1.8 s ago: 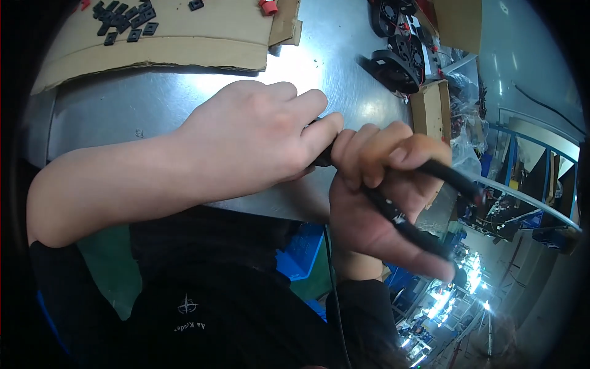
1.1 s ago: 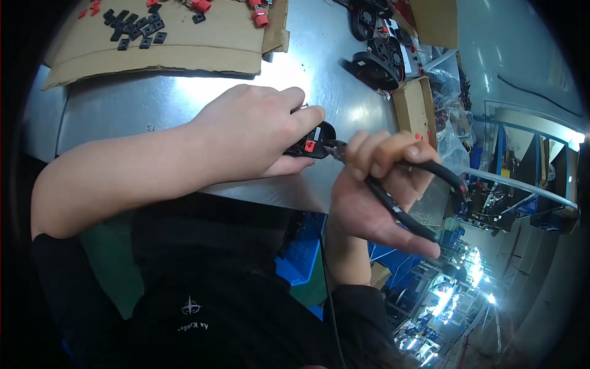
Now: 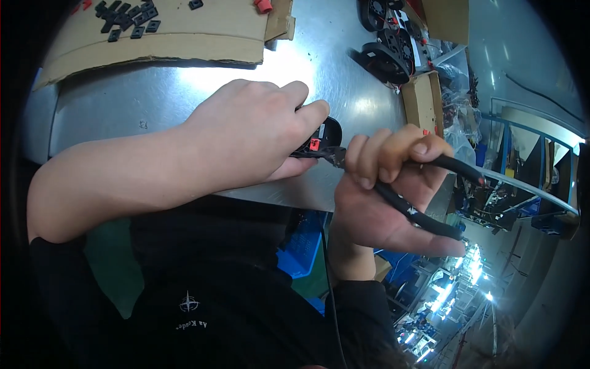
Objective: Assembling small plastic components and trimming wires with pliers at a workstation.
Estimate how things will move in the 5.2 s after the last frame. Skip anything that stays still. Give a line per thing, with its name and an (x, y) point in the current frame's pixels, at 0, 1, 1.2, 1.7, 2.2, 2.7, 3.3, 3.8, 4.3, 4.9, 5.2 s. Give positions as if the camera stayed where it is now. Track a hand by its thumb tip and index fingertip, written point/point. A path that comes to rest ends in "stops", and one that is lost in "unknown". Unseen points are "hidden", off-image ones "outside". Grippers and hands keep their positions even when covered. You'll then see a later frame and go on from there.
black-handled cutting pliers: (396, 177) (397, 146) (412, 131) (433, 117) (357, 122) (414, 133) (355, 137) (399, 119) (394, 121) (406, 120) (404, 144)
black oval fan housing: (314, 138) (306, 123) (309, 133) (299, 137) (314, 115) (350, 63) (325, 123) (326, 129) (317, 130) (322, 121) (321, 130)
left hand: (299, 157)/(306, 115) (301, 136)/(298, 112) (297, 143)/(291, 116) (290, 158)/(304, 115) (301, 139)/(339, 75) (309, 94)/(337, 40) (303, 151)/(314, 96) (315, 154)/(311, 100) (310, 149)/(309, 101) (311, 147)/(302, 97) (308, 154)/(305, 103)
right hand: (461, 274)/(419, 155) (431, 148)/(372, 164) (456, 144)/(380, 167) (498, 154)/(409, 123) (334, 122)/(321, 111) (395, 112)/(388, 87) (322, 163)/(344, 95) (470, 205)/(434, 89) (463, 184)/(391, 94) (469, 136)/(421, 88) (465, 185)/(422, 115)

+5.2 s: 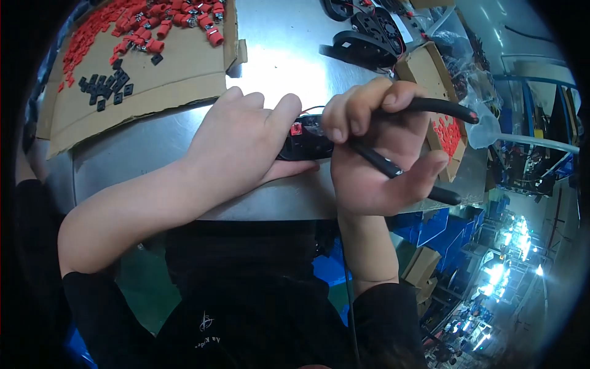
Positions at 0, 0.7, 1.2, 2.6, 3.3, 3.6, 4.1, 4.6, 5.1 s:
black-handled cutting pliers: (380, 135) (368, 128) (364, 121) (370, 173) (358, 137) (375, 170) (366, 172) (358, 132) (374, 166)
black oval fan housing: (309, 138) (294, 137) (294, 109) (297, 164) (293, 172) (302, 167) stops
left hand: (302, 165)/(285, 116) (289, 158)/(279, 114) (282, 127)/(271, 101) (291, 194)/(279, 137) (290, 195)/(282, 144) (294, 192)/(283, 142) (293, 190)/(284, 140) (294, 194)/(286, 144) (295, 187)/(286, 142)
right hand: (469, 167)/(394, 96) (440, 124)/(371, 99) (421, 112)/(368, 95) (441, 251)/(380, 143) (448, 140)/(326, 105) (461, 207)/(384, 133) (451, 222)/(377, 145) (415, 121)/(332, 112) (457, 180)/(378, 133)

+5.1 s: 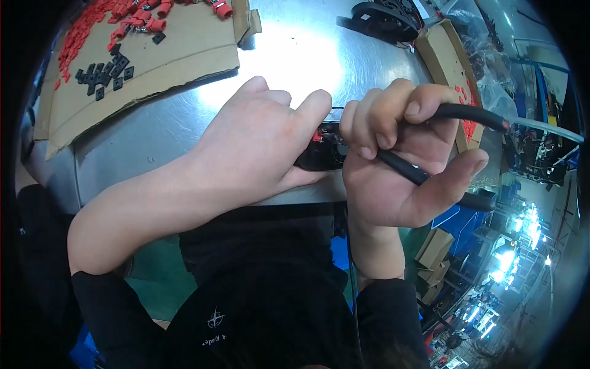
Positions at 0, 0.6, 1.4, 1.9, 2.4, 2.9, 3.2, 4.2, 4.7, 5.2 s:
black-handled cutting pliers: (406, 144) (403, 111) (430, 154) (416, 68) (369, 82) (374, 81) stops
black oval fan housing: (324, 148) (318, 148) (335, 134) outside hidden hidden hidden hidden hidden hidden
black oval fan housing: hidden hidden hidden hidden outside (126, 22) (189, 131) (292, 85) (291, 84) (293, 91)
red connector with metal end: hidden hidden hidden hidden hidden hidden (230, 0) (341, 63) (339, 64) (347, 67)
left hand: (318, 167)/(307, 118) (313, 168)/(309, 129) (316, 160)/(317, 110) outside outside unknown
right hand: (496, 162)/(418, 107) (489, 88)/(393, 77) (508, 192)/(462, 105) (397, 72)/(420, 25) (320, 114)/(345, 35) (304, 55)/(307, 21) (228, 8)/outside (334, 76)/(346, 59) (332, 72)/(344, 62) (338, 77)/(349, 61)

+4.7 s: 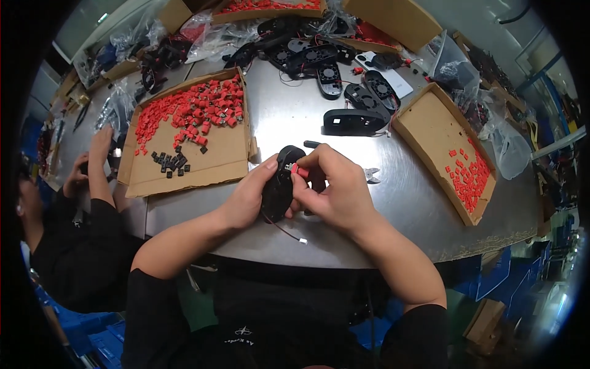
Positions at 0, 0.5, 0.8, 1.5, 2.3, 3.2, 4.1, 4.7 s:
black oval fan housing: (280, 184) (278, 190) (282, 191) (268, 192) (272, 198) (279, 214) (317, 197) (302, 202)
red connector with metal end: (300, 171) (299, 173) (291, 180) (275, 196) (284, 203) (288, 215) hidden hidden
small red square cap: hidden hidden hidden hidden hidden hidden (162, 131) (290, 132)
left hand: (272, 156)/(299, 169) (270, 159)/(306, 175) (277, 168)/(303, 165) (280, 200)/(280, 171) (278, 220)/(294, 178) (285, 225)/(296, 185) (311, 220)/(319, 185) (301, 223)/(308, 184)
right hand: (295, 177)/(304, 168) (293, 181)/(300, 169) (286, 189)/(294, 178) (286, 206)/(291, 186) (303, 214)/(299, 207) (303, 212)/(298, 203) (169, 135)/(168, 130) (295, 137)/(289, 131)

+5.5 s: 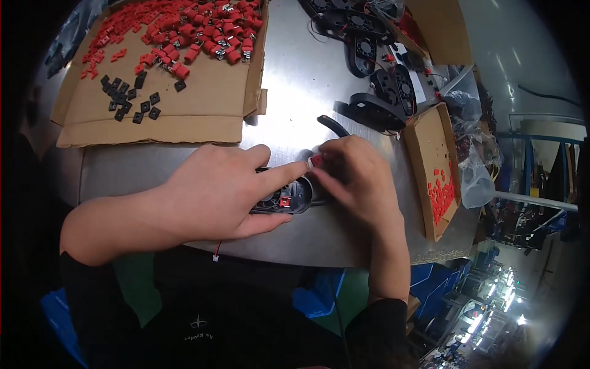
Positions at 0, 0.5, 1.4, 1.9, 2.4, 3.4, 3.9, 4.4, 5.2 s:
black-handled cutting pliers: (339, 148) (339, 148) (339, 148) (339, 148) (338, 168) (295, 245) (320, 240) (372, 234) (338, 227)
black oval fan housing: (275, 194) (276, 195) (280, 196) (281, 196) (278, 195) (292, 193) (285, 191) (285, 195) (280, 196)
small red square cap: (316, 161) (314, 165) (294, 201) (291, 203) (287, 201) (296, 199) (292, 194) (293, 202) (291, 202)
left hand: (277, 216)/(299, 168) (277, 218)/(302, 168) (279, 222)/(295, 168) (277, 219)/(299, 168) (279, 216)/(292, 167) (288, 210)/(294, 169) (282, 210)/(295, 166) (281, 214)/(297, 171) (273, 214)/(294, 173)
right hand: (324, 170)/(324, 153) (322, 173)/(323, 154) (306, 213)/(300, 204) (306, 232)/(298, 204) (319, 195)/(327, 129) (417, 327)/(346, 231) (445, 292)/(359, 213) (479, 260)/(413, 224) (449, 236)/(356, 212)

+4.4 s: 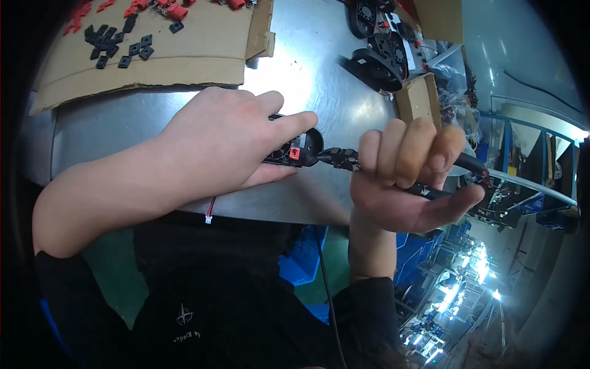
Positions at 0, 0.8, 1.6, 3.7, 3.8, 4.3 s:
black-handled cutting pliers: (406, 172) (389, 157) (383, 165) (350, 155) (330, 158) (345, 148)
black oval fan housing: (286, 146) (280, 147) (282, 148) (287, 146) (289, 145) (298, 147)
left hand: (280, 167)/(298, 120) (272, 167)/(296, 122) (275, 163)/(280, 132) (287, 161)/(291, 118) (284, 160)/(284, 123) (291, 154)/(270, 120)
right hand: (493, 204)/(438, 165) (476, 174)/(387, 150) (476, 172)/(385, 146) (459, 251)/(355, 96) (426, 214)/(333, 91) (478, 226)/(355, 118)

